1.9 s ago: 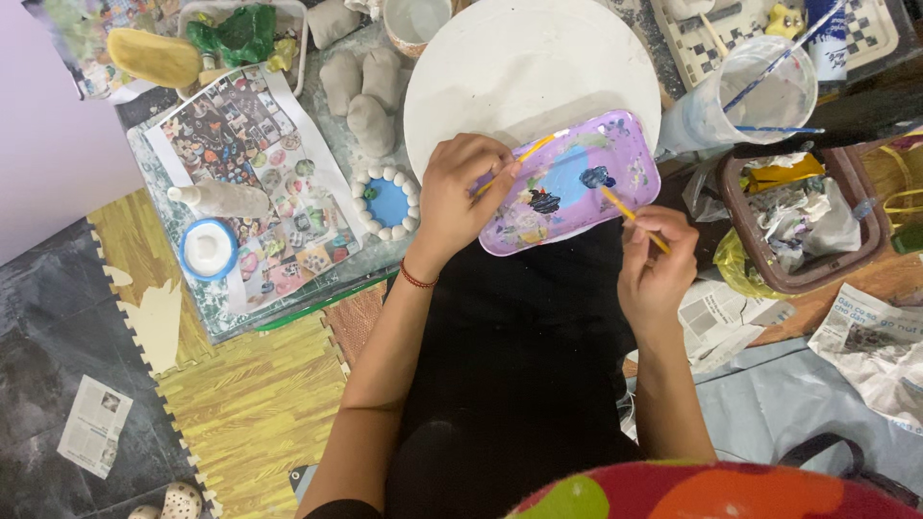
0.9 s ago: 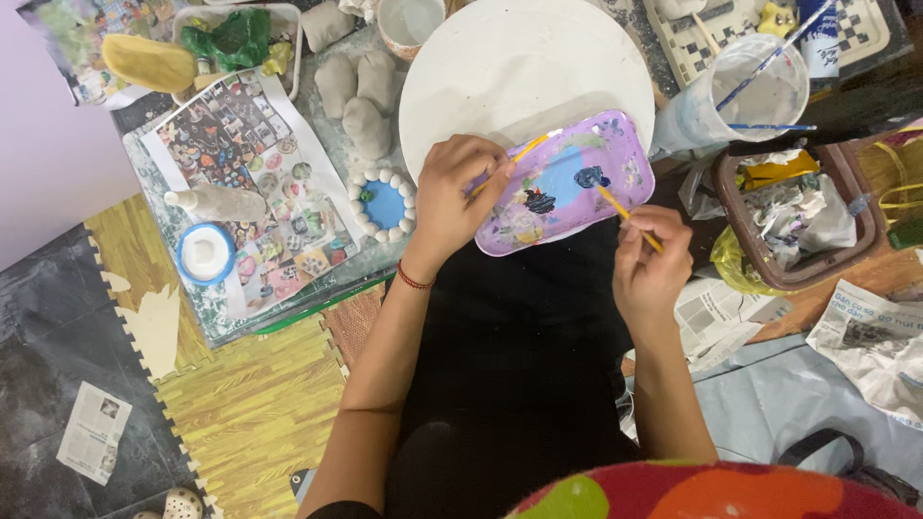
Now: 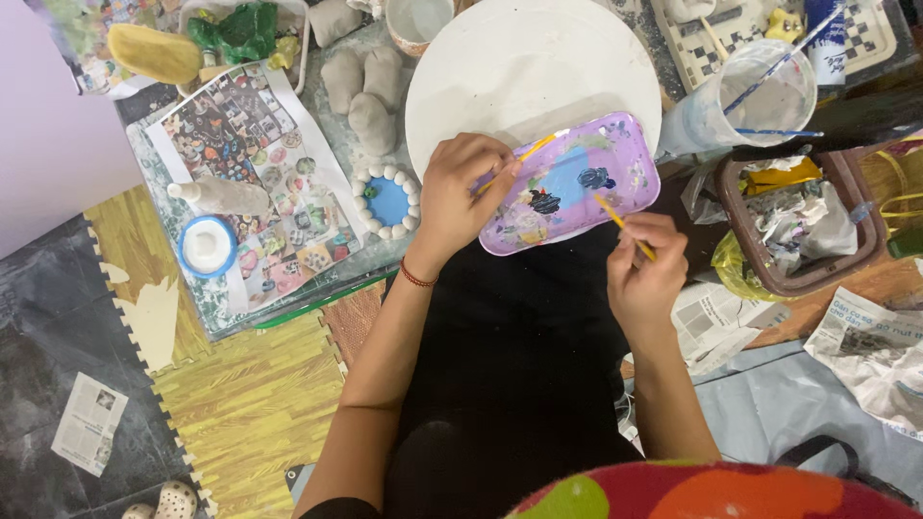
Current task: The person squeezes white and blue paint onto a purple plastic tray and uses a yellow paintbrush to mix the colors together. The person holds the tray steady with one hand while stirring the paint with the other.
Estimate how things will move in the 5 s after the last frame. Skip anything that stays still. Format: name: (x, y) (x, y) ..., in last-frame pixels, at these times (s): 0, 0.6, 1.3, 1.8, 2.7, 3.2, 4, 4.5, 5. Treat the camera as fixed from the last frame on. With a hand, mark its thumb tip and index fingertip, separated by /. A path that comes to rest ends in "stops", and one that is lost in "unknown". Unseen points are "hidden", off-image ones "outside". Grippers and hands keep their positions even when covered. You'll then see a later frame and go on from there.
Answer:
yellow paintbrush: (622, 222) (633, 215) (625, 221) (623, 224) (637, 219) (642, 225) (650, 220) (664, 222) (660, 219)
curved yellow sculpting tool: (519, 161) (518, 162) (518, 163) (517, 163) (516, 162) (516, 163) (523, 156) (541, 167) (573, 205)
left hand: (517, 169)/(491, 182) (518, 170)/(494, 183) (516, 169)/(490, 182) (517, 169)/(492, 182) (515, 169)/(490, 184) (515, 169)/(491, 182) (495, 174)/(515, 152) (508, 187)/(525, 167) (540, 232)/(551, 215)
right hand: (624, 227)/(641, 225) (635, 225)/(654, 225) (631, 227)/(648, 223) (628, 227)/(646, 225) (640, 222)/(656, 222) (641, 231)/(660, 229) (678, 233)/(679, 232) (696, 237)/(697, 242) (669, 237)/(685, 233)

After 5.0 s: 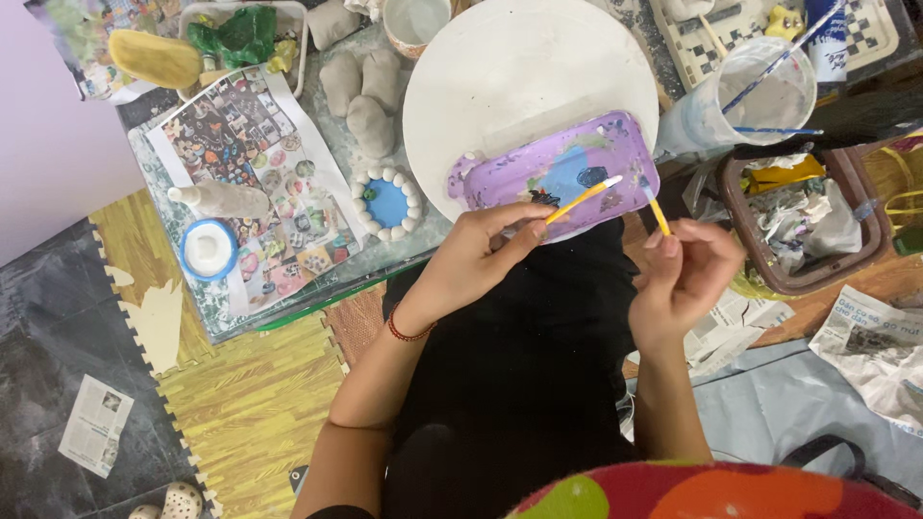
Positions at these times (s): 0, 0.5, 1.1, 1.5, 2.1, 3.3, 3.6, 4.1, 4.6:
yellow paintbrush: (660, 219) (639, 223) (643, 215) (641, 208) (633, 202) (627, 206) (630, 206) (629, 208) (630, 217)
curved yellow sculpting tool: (573, 205) (577, 213) (572, 211) (550, 179) (543, 169) stops
left hand: (540, 232)/(551, 215) (544, 239)/(560, 221) (543, 240)/(556, 220) (523, 213)/(532, 190) (517, 197)/(525, 175) (527, 197)/(530, 175) stops
right hand: (669, 237)/(686, 233) (649, 241)/(656, 238) (649, 230)/(656, 226) (649, 219)/(653, 210) (638, 211)/(640, 203) (631, 220)/(636, 213) stops

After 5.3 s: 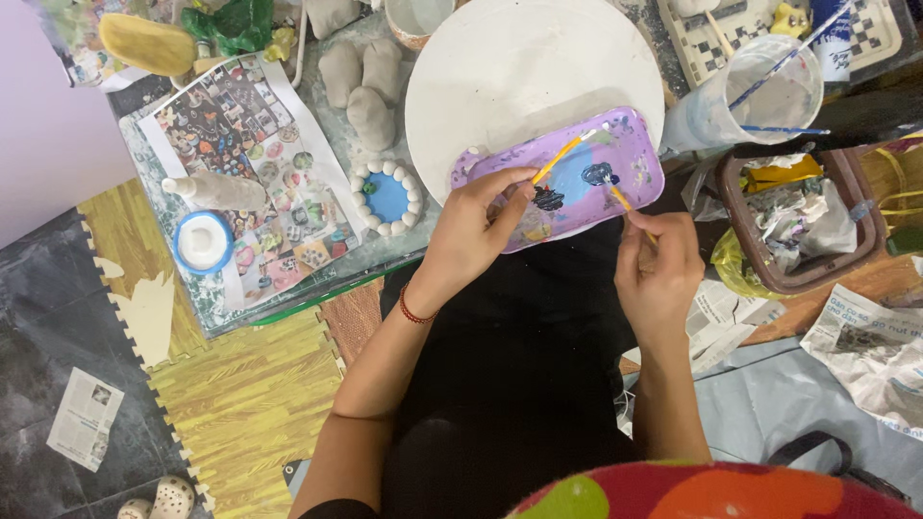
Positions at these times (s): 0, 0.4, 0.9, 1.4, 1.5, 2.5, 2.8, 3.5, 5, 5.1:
yellow paintbrush: (632, 213) (629, 215) (628, 218) (641, 220) (643, 225) (641, 224) (660, 228) (661, 230) (630, 215) (630, 215)
curved yellow sculpting tool: (551, 164) (551, 163) (552, 165) (553, 173) (560, 178) (570, 204) (570, 205) (545, 176) (494, 131) (494, 131)
left hand: (530, 192)/(535, 170) (531, 194)/(536, 173) (535, 195)/(534, 171) (544, 191)/(544, 173) (545, 196)/(549, 179) (547, 209)/(564, 237) (547, 213)/(561, 239) (524, 199)/(532, 213) (485, 163)/(456, 124) (501, 210)/(450, 158)
right hand: (632, 221)/(636, 218) (630, 222)/(637, 219) (631, 224)/(640, 219) (650, 230)/(654, 223) (652, 236)/(659, 231) (648, 239)/(659, 232) (664, 238)/(671, 234) (665, 240)/(673, 234) (632, 221)/(640, 216) (633, 220)/(641, 215)

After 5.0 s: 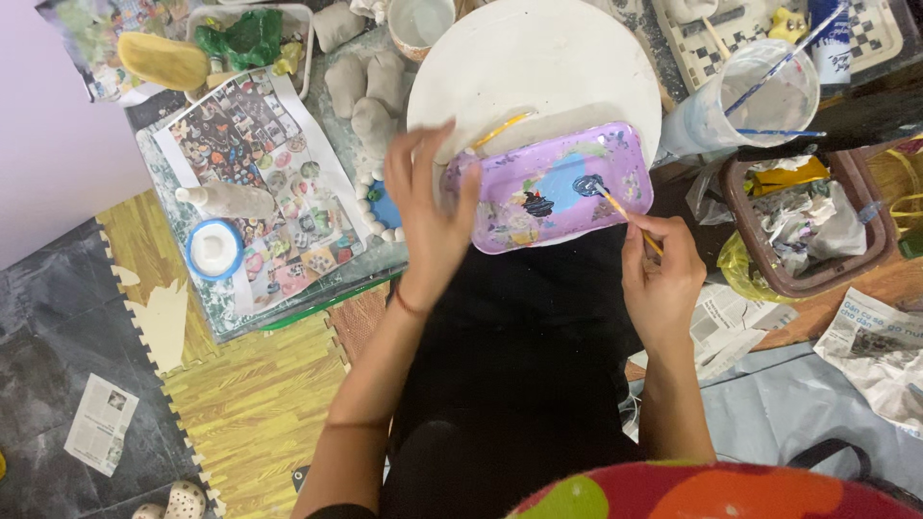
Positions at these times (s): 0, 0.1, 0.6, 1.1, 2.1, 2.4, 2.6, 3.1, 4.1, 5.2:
purple plastic tray: (555, 187) (552, 185) (542, 195) (529, 225) (539, 253) (541, 254) (544, 254) (542, 251) (550, 253) (552, 239)
yellow paintbrush: (627, 218) (628, 218) (634, 219) (641, 269) (647, 309) (638, 308) (652, 304) (640, 311) (654, 312) (587, 323)
left hand: (482, 168)/(454, 129) (499, 213)/(447, 163) (473, 245)/(438, 177) (436, 270)/(451, 228) (424, 300)/(438, 252) (427, 299)/(443, 253) (430, 300)/(445, 253) (430, 299)/(449, 252) (437, 301)/(456, 256) (457, 311)/(462, 257)
right hand: (630, 224)/(638, 219) (631, 223)/(639, 218) (641, 228)/(647, 221) (653, 276)/(665, 268) (654, 320)/(668, 323) (651, 317)/(661, 320) (660, 312)/(671, 316) (649, 323)/(658, 324) (660, 315)/(680, 313) (597, 331)/(615, 335)

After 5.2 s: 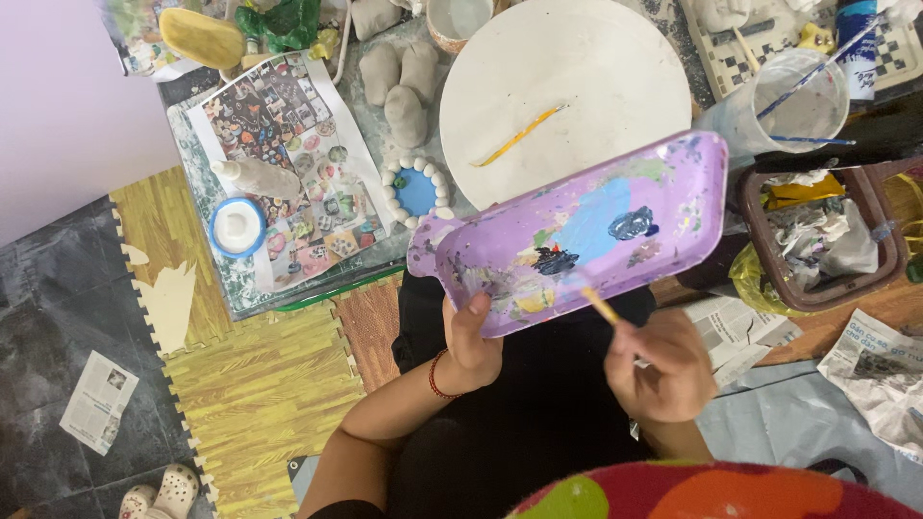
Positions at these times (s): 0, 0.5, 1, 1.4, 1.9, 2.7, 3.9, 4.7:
yellow paintbrush: (611, 317) (619, 319) (603, 327) (593, 325) (605, 319) (623, 316) (676, 287) (670, 291)
left hand: (479, 303)/(485, 252) (483, 307)/(493, 261) (487, 311)/(493, 262) (493, 315)/(496, 265) (490, 314)/(494, 265) (486, 314)/(486, 263) (472, 306)/(473, 257) (474, 303)/(478, 254)
right hand: (621, 326)/(640, 329) (628, 332)/(648, 335) (614, 338)/(634, 341) (605, 338)/(624, 337) (613, 333)/(629, 330) (626, 333)/(642, 339) (681, 296)/(699, 297) (682, 308)/(690, 308)

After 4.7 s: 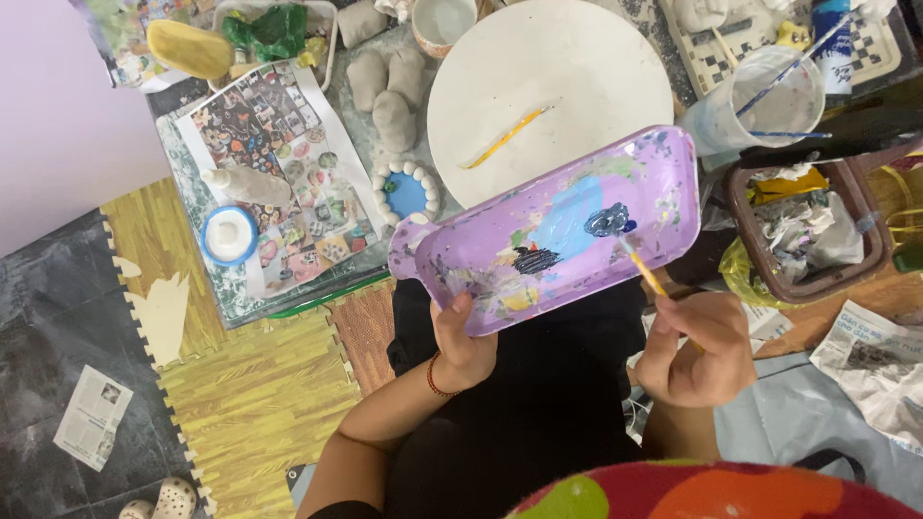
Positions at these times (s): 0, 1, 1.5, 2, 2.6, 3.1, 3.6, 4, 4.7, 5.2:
right hand: (667, 302)/(674, 302) (667, 302)/(667, 297) (671, 312)/(663, 302) (663, 307)/(655, 304) (658, 310)/(655, 302) (661, 308)/(654, 302) (663, 313)/(658, 302) (672, 317)/(666, 305) (666, 321)/(660, 314) (657, 322)/(656, 312)

